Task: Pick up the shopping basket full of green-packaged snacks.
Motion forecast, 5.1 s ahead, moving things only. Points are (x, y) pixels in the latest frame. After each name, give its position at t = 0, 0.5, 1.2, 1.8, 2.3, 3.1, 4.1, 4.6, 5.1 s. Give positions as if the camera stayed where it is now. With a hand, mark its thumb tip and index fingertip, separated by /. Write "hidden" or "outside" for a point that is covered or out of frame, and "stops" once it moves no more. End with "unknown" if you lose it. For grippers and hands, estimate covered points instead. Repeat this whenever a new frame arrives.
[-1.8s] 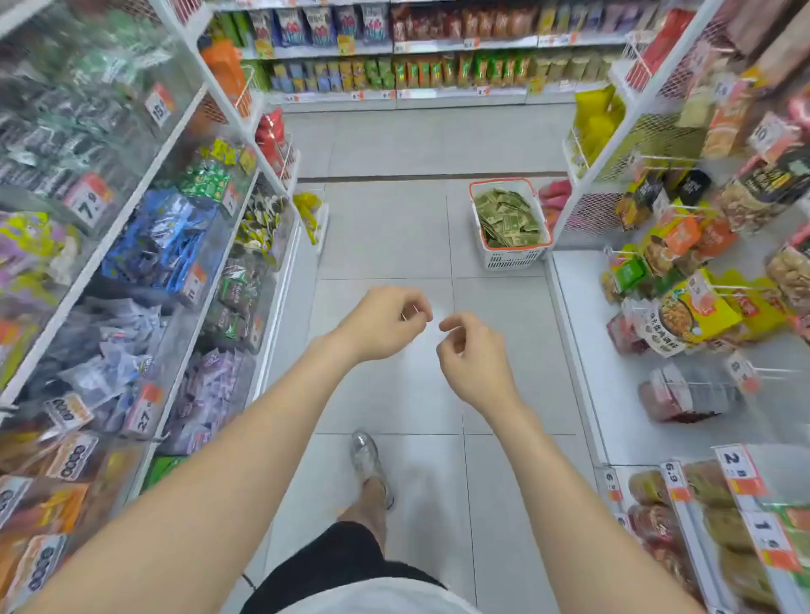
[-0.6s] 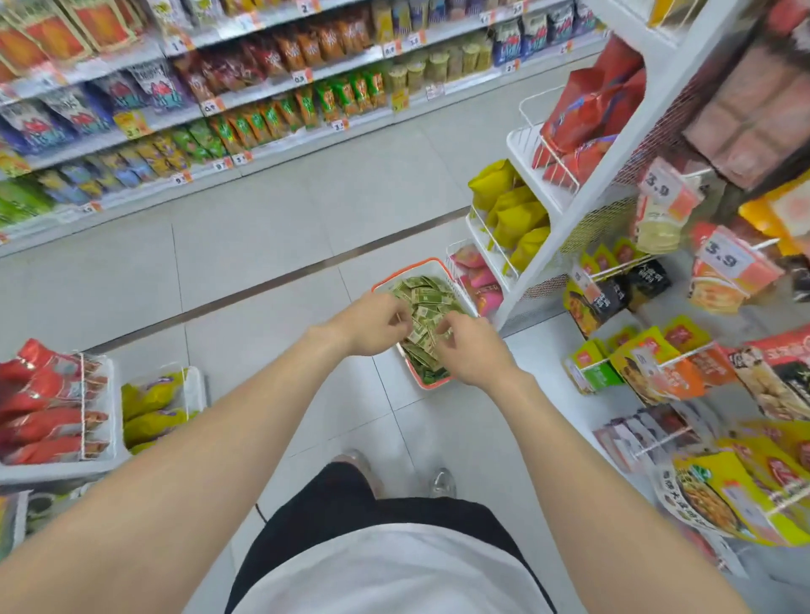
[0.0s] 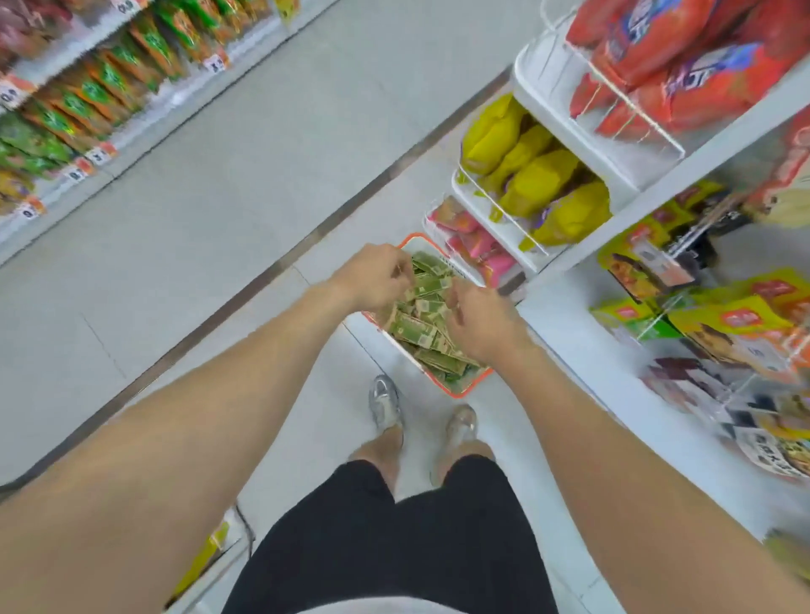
white shopping basket with orange handles: (430, 317) (430, 317) (430, 317) (438, 309) (436, 311) (436, 306) outside outside outside
green sunflower seed packet: hidden hidden (454, 328) (454, 328) (454, 328) (453, 327) outside outside outside
left hand: (398, 281)/(407, 288) (393, 268)/(396, 276) (386, 296)/(373, 270) (432, 292)/(427, 300) (452, 319)/(452, 322) (444, 303)/(454, 311) outside outside outside
right hand: (453, 311)/(452, 307) (412, 287)/(414, 287) (405, 312)/(406, 313) (439, 340)/(435, 342) (476, 362)/(495, 360) (417, 320)/(421, 313) outside outside outside

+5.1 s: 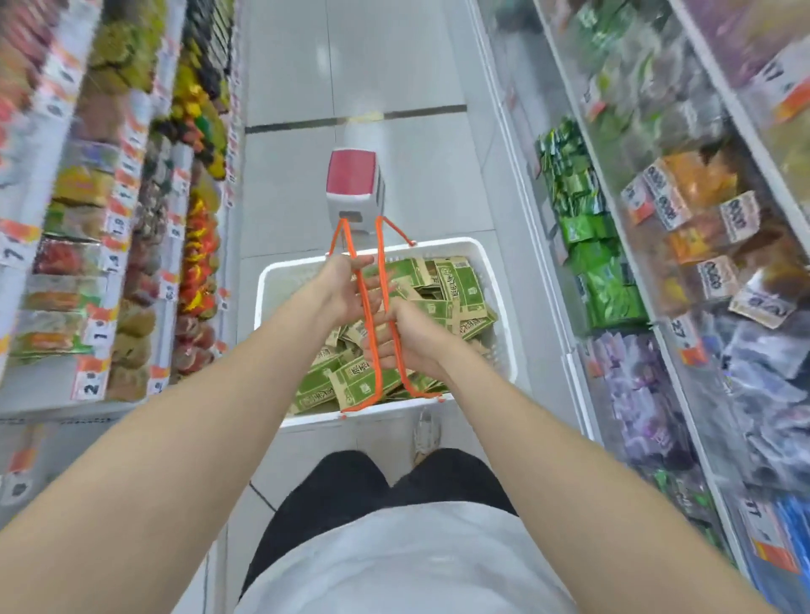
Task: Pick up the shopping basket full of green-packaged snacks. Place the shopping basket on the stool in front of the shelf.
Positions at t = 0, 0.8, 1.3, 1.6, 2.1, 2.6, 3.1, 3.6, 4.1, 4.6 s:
white shopping basket with orange handles: (386, 329) (386, 54) outside outside (442, 40) (444, 116) (446, 130) stops
green sunflower seed packet: (428, 314) (427, 38) outside outside (451, 33) (450, 112) (450, 125) (450, 125) (450, 125) (443, 128)
green sunflower seed packet: hidden hidden hidden hidden (452, 53) (448, 122) (445, 134) stops
green sunflower seed packet: (364, 377) (365, 95) (400, 16) (419, 4) (420, 42) (424, 118) (425, 130) stops
left hand: (367, 269)/(379, 265) outside outside outside outside (448, 73)/(455, 82) (435, 79)/(456, 71) (457, 59)/(462, 69) (468, 108)/(472, 116) (470, 61)/(473, 68)
right hand: (382, 318)/(367, 328) outside/(383, 22) outside outside (449, 10)/(449, 26) (453, 98)/(450, 106) (444, 129)/(463, 140) (458, 91)/(456, 93) (451, 136)/(456, 131) (440, 138)/(456, 126)

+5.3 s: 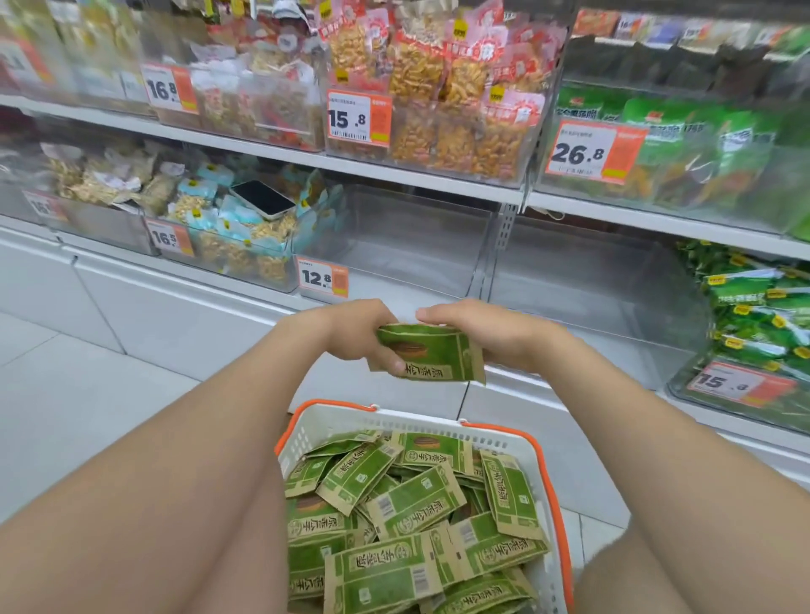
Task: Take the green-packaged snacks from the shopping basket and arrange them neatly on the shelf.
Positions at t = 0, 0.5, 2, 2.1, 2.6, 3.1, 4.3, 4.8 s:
green sunflower seed packet: (427, 353) (415, 277) (368, 228) (368, 220) (368, 211) (362, 208) (364, 201) (364, 201)
green sunflower seed packet: (415, 503) (415, 503) hidden hidden hidden hidden (389, 476) (376, 435)
left hand: (403, 368)/(400, 356) (408, 328)/(412, 308) (355, 259)/(332, 272) (354, 258)/(330, 272) (356, 261)/(331, 271) (357, 258)/(346, 269) (365, 399)/(369, 383) (343, 385)/(367, 358)
right hand: (415, 320)/(413, 342) (425, 249)/(432, 257) (370, 225)/(380, 226) (372, 216)/(388, 214) (380, 221)/(389, 215) (374, 238)/(371, 226) (401, 458)/(392, 455) (370, 419)/(384, 420)

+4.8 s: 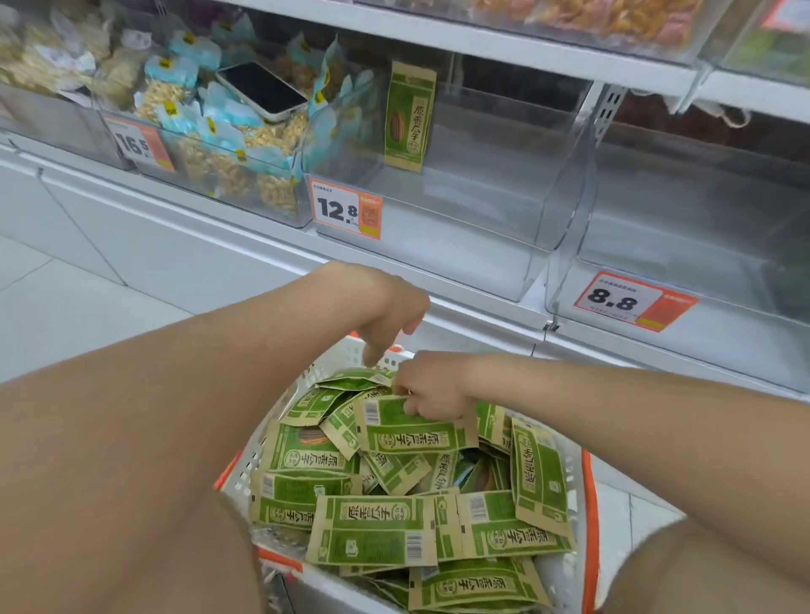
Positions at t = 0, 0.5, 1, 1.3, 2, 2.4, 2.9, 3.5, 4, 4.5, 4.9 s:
green sunflower seed packet: (415, 425) (420, 226) (431, 174) (429, 159) (397, 116) (392, 116) (393, 116) (376, 166) stops
left hand: (374, 362)/(405, 324) (408, 272)/(428, 230) (416, 191)/(426, 185) (398, 140)/(401, 182) (380, 183)/(366, 208) (390, 185)/(356, 203) (389, 181)/(359, 207) (387, 245)/(367, 257) (390, 367)/(386, 373) (363, 338)/(362, 348) (359, 318)/(359, 323)
right hand: (407, 402)/(425, 404) (448, 214)/(423, 233) (444, 160)/(433, 185) (453, 158)/(436, 176) (413, 125)/(429, 115) (416, 119)/(438, 113) (419, 126)/(438, 131) (413, 247)/(427, 249) (427, 422)/(411, 412) (383, 430)/(332, 402) (347, 444)/(345, 398)

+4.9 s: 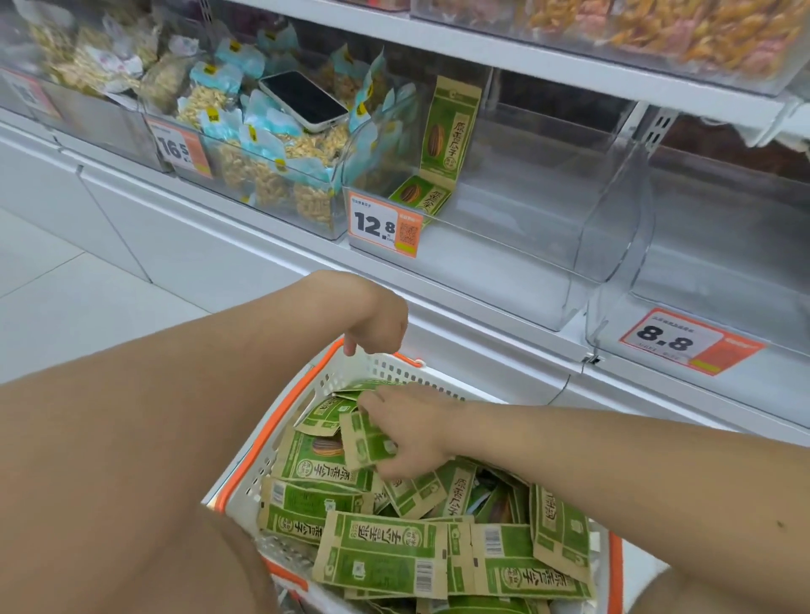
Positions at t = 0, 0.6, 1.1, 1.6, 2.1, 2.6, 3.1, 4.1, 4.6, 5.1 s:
green sunflower seed packet: (419, 196) (419, 196) hidden hidden hidden (439, 98) (447, 96) (453, 122) stops
green sunflower seed packet: (370, 437) (432, 322) (459, 220) (429, 184) (414, 184) (434, 148) (436, 141) (438, 132) stops
left hand: (391, 339)/(389, 343) (450, 220)/(395, 255) (376, 146)/(376, 182) (386, 195)/(383, 196) (393, 206)/(396, 207) (392, 208)/(396, 209) (397, 212)/(393, 216) (411, 230)/(388, 237) (422, 408)/(407, 410) (392, 389)/(389, 398)
right hand: (370, 470)/(369, 419) (443, 237)/(426, 293) (461, 173)/(481, 220) (419, 173)/(427, 181) (405, 192)/(415, 191) (427, 148)/(453, 137) (420, 142)/(469, 132) (434, 206)/(453, 210) (427, 484)/(430, 462) (408, 546)/(411, 524)

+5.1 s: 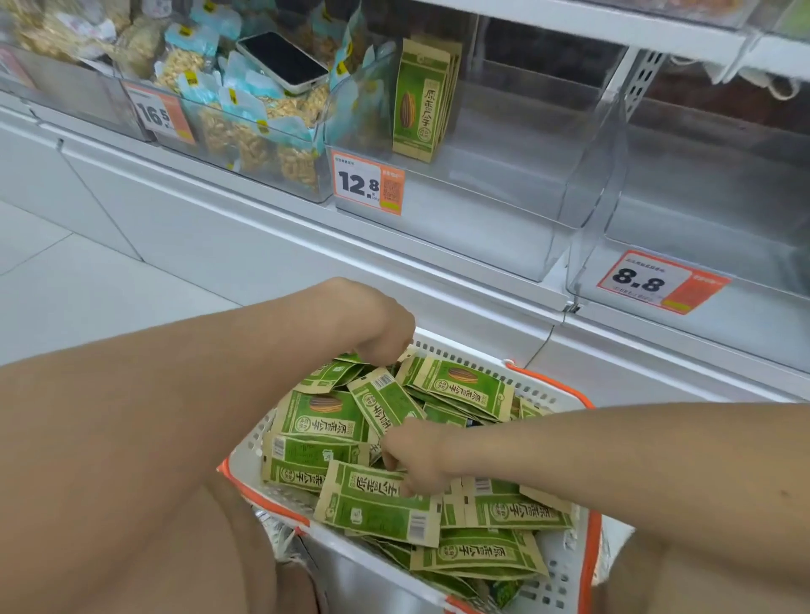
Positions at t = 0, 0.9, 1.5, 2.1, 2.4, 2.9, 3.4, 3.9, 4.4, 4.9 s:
green sunflower seed packet: (378, 503) (404, 236) (438, 170) (427, 109) (412, 109) stops
green sunflower seed packet: hidden (404, 464) (404, 464) (404, 464) (404, 464) (404, 464) (404, 464) (404, 464) (382, 490) (404, 319)
left hand: (382, 342)/(379, 352) (404, 210)/(407, 241) (413, 111)/(405, 170) (367, 161)/(367, 154) (370, 155)/(368, 149) (378, 156)/(373, 145) (396, 313)/(389, 319) (410, 376)/(389, 378) (404, 359)/(384, 367) (412, 282)/(405, 270)
right hand: (402, 487)/(405, 468) (431, 276)/(414, 216) (462, 135)/(445, 163) (437, 110)/(448, 100) (428, 113)/(435, 101) (433, 118)/(451, 115) (438, 298)/(447, 307) (462, 477)/(405, 476) (400, 494)/(394, 447) (420, 304)/(413, 310)

